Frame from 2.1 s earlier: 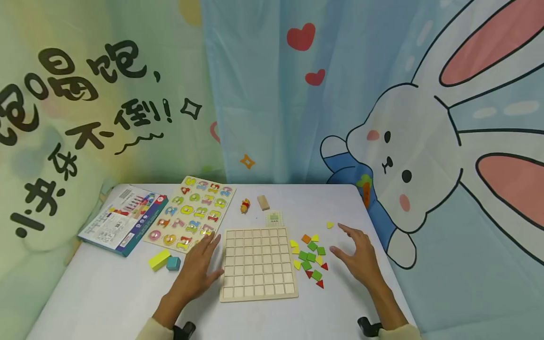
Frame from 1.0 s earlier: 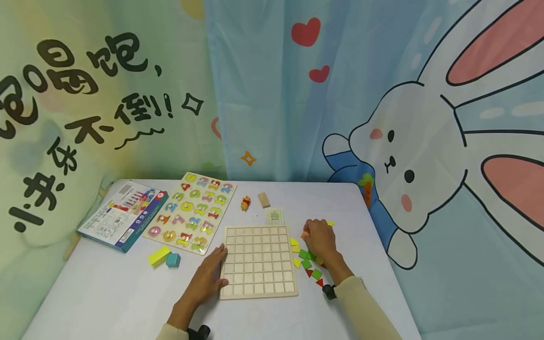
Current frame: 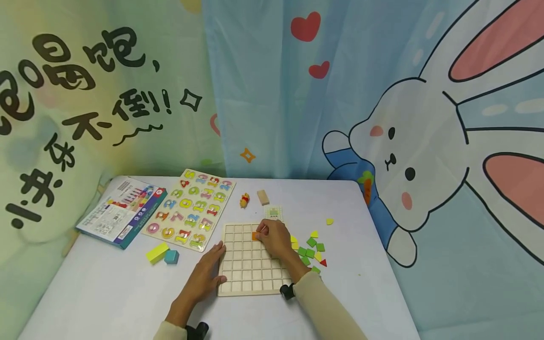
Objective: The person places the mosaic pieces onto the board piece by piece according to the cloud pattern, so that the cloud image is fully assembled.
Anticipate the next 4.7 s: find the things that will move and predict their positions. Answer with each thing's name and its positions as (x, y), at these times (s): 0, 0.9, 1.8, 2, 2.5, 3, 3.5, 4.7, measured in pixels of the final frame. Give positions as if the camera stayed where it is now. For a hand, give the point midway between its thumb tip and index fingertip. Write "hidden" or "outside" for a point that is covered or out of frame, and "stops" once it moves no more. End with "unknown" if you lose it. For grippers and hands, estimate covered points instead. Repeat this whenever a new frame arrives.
yellow quarter-circle tile: (294, 240) hidden (288, 234) (275, 234) (263, 235) stops
yellow quarter-circle tile: (330, 221) (330, 221) (330, 221) (330, 221) (330, 221) (330, 221) (331, 222) (295, 230)
right hand: (264, 232) (294, 233) (293, 232) (282, 230) (271, 233) (279, 232) (328, 218) (299, 226)

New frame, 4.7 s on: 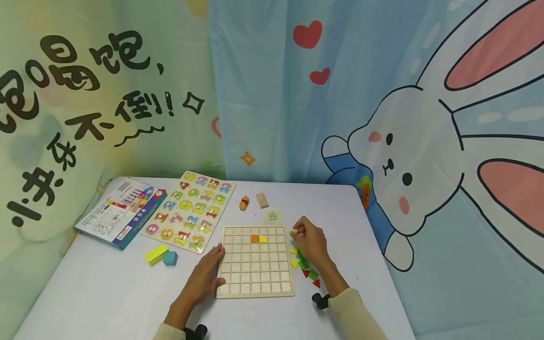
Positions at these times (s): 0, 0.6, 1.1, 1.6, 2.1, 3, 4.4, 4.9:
yellow quarter-circle tile: (294, 232) (275, 241) (273, 245) stops
yellow quarter-circle tile: (313, 237) (313, 237) (313, 237) (313, 237) (313, 237) (314, 232) (273, 254) (273, 256)
right hand: (298, 228) (281, 236) (279, 240) (282, 243) (318, 235) (317, 231) (279, 252) (299, 243)

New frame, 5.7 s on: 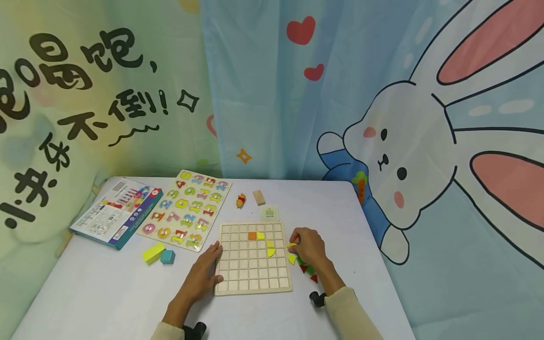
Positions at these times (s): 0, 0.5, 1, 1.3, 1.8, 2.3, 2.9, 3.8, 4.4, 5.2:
yellow quarter-circle tile: (292, 246) (269, 233) (248, 233) (244, 236) stops
yellow quarter-circle tile: (292, 259) (292, 259) (292, 259) (292, 259) (292, 259) (292, 259) (292, 259) (243, 243) (233, 245) (234, 245)
right hand: (295, 243) (276, 233) (257, 229) (250, 231) (253, 232) (290, 242) (296, 257) (253, 238) (243, 242) (287, 242)

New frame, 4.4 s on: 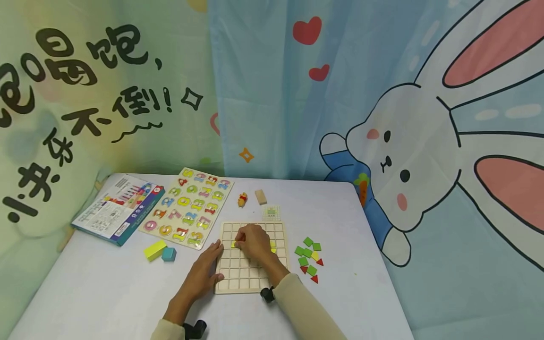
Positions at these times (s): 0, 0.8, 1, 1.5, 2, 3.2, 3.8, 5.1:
yellow quarter-circle tile: (315, 256) (315, 256) (315, 256) (315, 254) (302, 248) (236, 250) stops
right hand: (244, 241) (288, 242) (311, 248) (320, 252) (307, 248) (243, 246) (246, 249) (309, 236)

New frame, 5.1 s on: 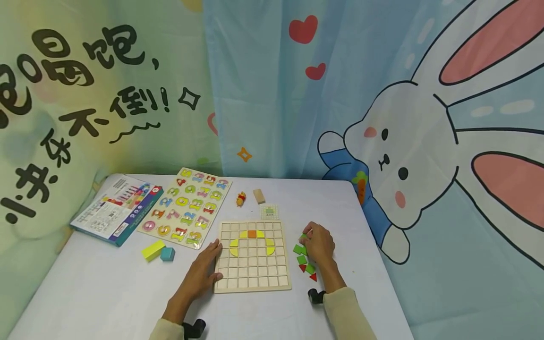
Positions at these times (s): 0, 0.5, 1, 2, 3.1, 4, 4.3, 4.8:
green square tile: (303, 238) (263, 240) (242, 242) stops
green square tile: (298, 249) (298, 249) (298, 249) (298, 248) (260, 242) (252, 242) stops
right hand: (307, 235) (270, 235) (251, 239) (300, 242) (267, 237) (270, 237) (302, 234) (320, 239)

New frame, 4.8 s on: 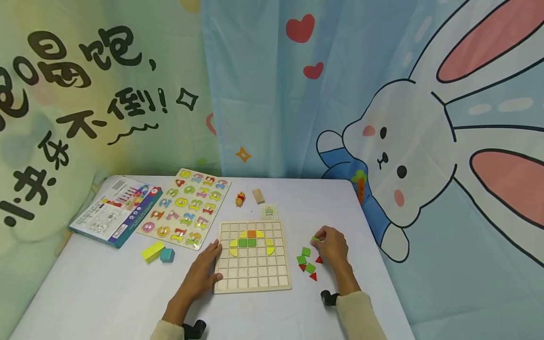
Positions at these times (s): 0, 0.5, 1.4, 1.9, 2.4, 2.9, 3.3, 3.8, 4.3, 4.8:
green square tile: (315, 239) (285, 240) (260, 242) stops
green square tile: (306, 251) (306, 251) (306, 251) (306, 250) (303, 248) (267, 249) (261, 251) stops
green square tile: (302, 260) (302, 260) (302, 260) (302, 260) (302, 260) (302, 260) (302, 260) (301, 259) (300, 258) (283, 252)
right hand: (319, 238) (292, 235) (269, 240) (306, 244) (306, 244) (274, 244) (268, 246) (287, 246) (306, 254) (288, 248)

